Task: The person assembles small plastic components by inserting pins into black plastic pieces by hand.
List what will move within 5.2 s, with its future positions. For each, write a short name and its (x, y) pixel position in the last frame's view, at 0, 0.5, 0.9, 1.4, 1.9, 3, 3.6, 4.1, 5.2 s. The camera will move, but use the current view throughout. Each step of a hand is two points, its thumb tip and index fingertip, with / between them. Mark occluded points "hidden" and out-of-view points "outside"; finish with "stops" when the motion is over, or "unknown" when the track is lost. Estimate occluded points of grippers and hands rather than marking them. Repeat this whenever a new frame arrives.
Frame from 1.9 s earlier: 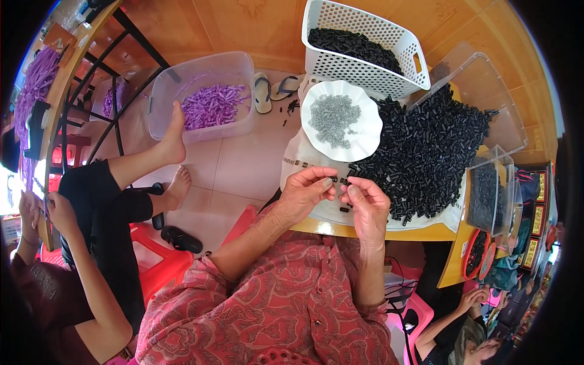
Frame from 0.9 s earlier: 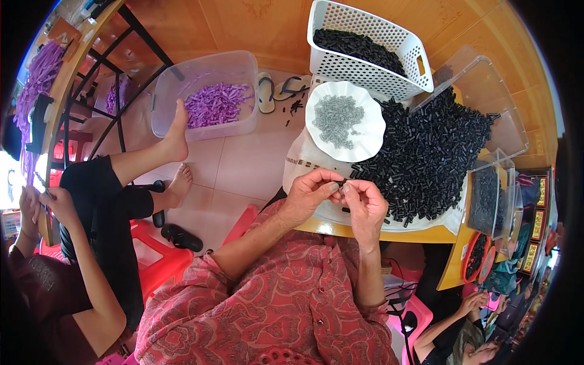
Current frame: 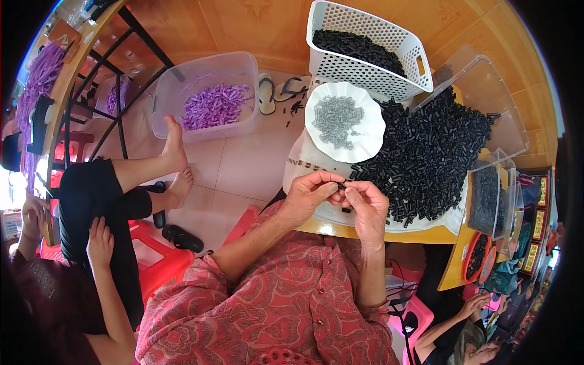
black plastic cord-lock shell: (340, 186) (338, 186) (341, 187) (338, 184) (343, 186) (347, 192) (350, 155) hidden hidden
left hand: (333, 186)/(341, 180) (331, 184)/(338, 177) (334, 187)/(342, 181) (332, 182)/(341, 170) (340, 199)/(347, 173) (345, 204)/(351, 177) (345, 154)/(350, 150) (365, 51)/(360, 45) (278, 159)/(278, 156)
right hand: (349, 190)/(347, 186) (342, 192)/(345, 189) (347, 194)/(350, 191) (340, 192)/(347, 175) (342, 194)/(349, 179) (346, 200)/(352, 186) (359, 207)/(365, 198) (349, 215)/(350, 211) (361, 215)/(363, 208)

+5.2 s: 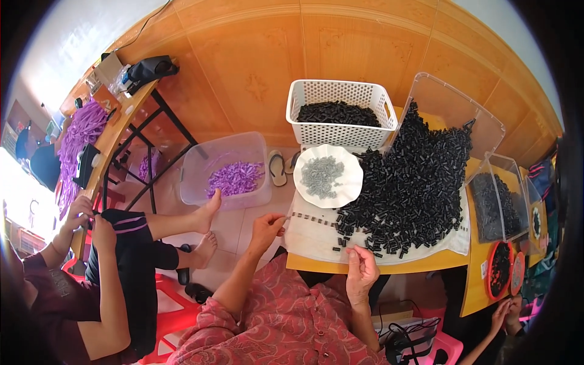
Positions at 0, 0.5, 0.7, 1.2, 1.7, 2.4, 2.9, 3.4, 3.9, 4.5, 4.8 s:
left hand: (281, 217)/(282, 216) (287, 222)/(284, 218) (278, 217)/(273, 212) (264, 208)/(259, 204) (286, 221)/(284, 213) (292, 250)/(295, 244) outside/(200, 364) (218, 305)/(222, 310) (329, 253)/(331, 246) (336, 251)/(339, 246) (332, 249)/(335, 243)
right hand: (354, 254)/(356, 248) (354, 252)/(355, 247) (353, 252)/(355, 247) (355, 251)/(356, 245) (357, 254)/(359, 247) (401, 249)/(401, 243) (385, 257)/(387, 248) (379, 252)/(380, 244) (371, 255)/(372, 249) (363, 255)/(368, 249) (362, 254)/(366, 248)

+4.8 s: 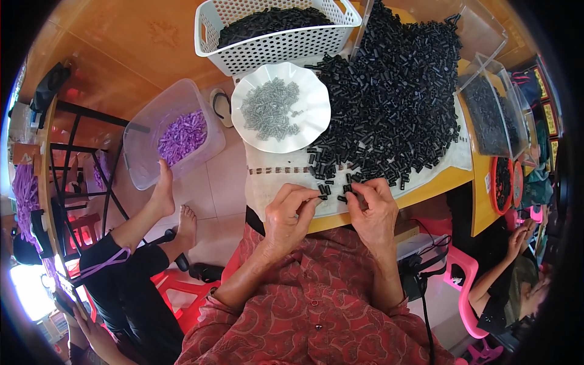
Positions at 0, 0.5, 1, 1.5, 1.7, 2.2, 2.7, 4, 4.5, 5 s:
black plastic cord-lock shell: (323, 197) (324, 197) (325, 200) (321, 199) (319, 198) (319, 197) (311, 194) (292, 178) (291, 179) (287, 177)
left hand: (315, 201)/(316, 194) (317, 203)/(320, 194) (319, 204)/(327, 191) (310, 198)/(321, 190) (310, 197)/(322, 191) (310, 195)/(321, 190) (305, 193)/(315, 185) (285, 180)/(292, 170) (284, 180)/(292, 168) (278, 180)/(287, 163)
right hand: (354, 195)/(357, 186) (352, 198)/(353, 190) (333, 205)/(332, 198) (331, 206)/(329, 197) (328, 205)/(326, 198) (328, 204)/(326, 198) (319, 197)/(319, 193) (328, 128)/(319, 120) (311, 114)/(312, 113) (320, 133)/(322, 133)

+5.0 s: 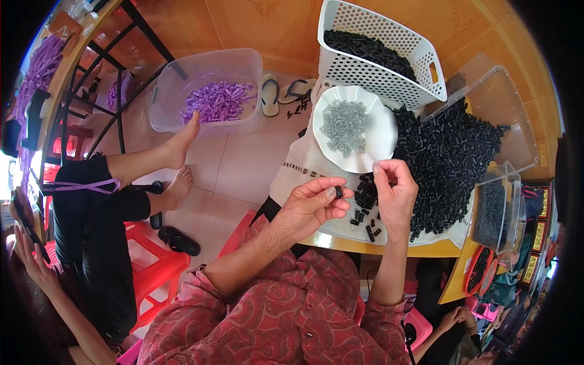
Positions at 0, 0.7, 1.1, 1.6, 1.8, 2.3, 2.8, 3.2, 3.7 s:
black plastic cord-lock shell: (339, 192) (341, 195) (342, 195) (344, 196) (345, 197) (344, 198) (345, 202) (347, 207) (347, 206)
small metal spring: (375, 163) (347, 199) (346, 200) hidden hidden hidden hidden hidden hidden
left hand: (330, 190)/(343, 180) (331, 194)/(341, 183) (332, 194)/(342, 184) (334, 197)/(344, 186) (334, 198)/(344, 187) (334, 195)/(344, 189) (336, 199)/(345, 192) (339, 205)/(349, 198) (341, 206)/(350, 197)
right hand: (379, 169)/(381, 169) (352, 206)/(356, 203) (350, 205)/(356, 202) (350, 205)/(357, 202) (349, 205)/(355, 202) (353, 206)/(357, 199) (398, 225)/(401, 220) (377, 228)/(380, 224) (377, 220)/(381, 216)

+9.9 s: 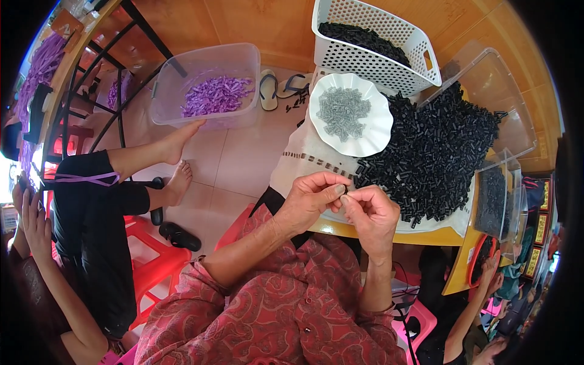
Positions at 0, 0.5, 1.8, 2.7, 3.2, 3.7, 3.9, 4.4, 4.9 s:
black plastic cord-lock shell: (346, 190) (345, 190) (343, 188) (348, 190) (351, 192) (345, 190) (345, 189) (343, 187) (352, 179)
left hand: (339, 189)/(348, 183) (339, 187)/(347, 181) (338, 183)/(343, 161) (344, 207)/(351, 177) (348, 212)/(356, 176) (339, 188)/(350, 170) (338, 187)/(349, 170) (336, 184)/(347, 168) (336, 183)/(349, 174)
right hand: (348, 199)/(352, 199) (347, 198)/(354, 196) (339, 199)/(350, 178) (345, 198)/(355, 186) (346, 201)/(359, 187) (343, 201)/(353, 182) (344, 201)/(353, 181) (346, 197)/(352, 180) (352, 191)/(358, 181)

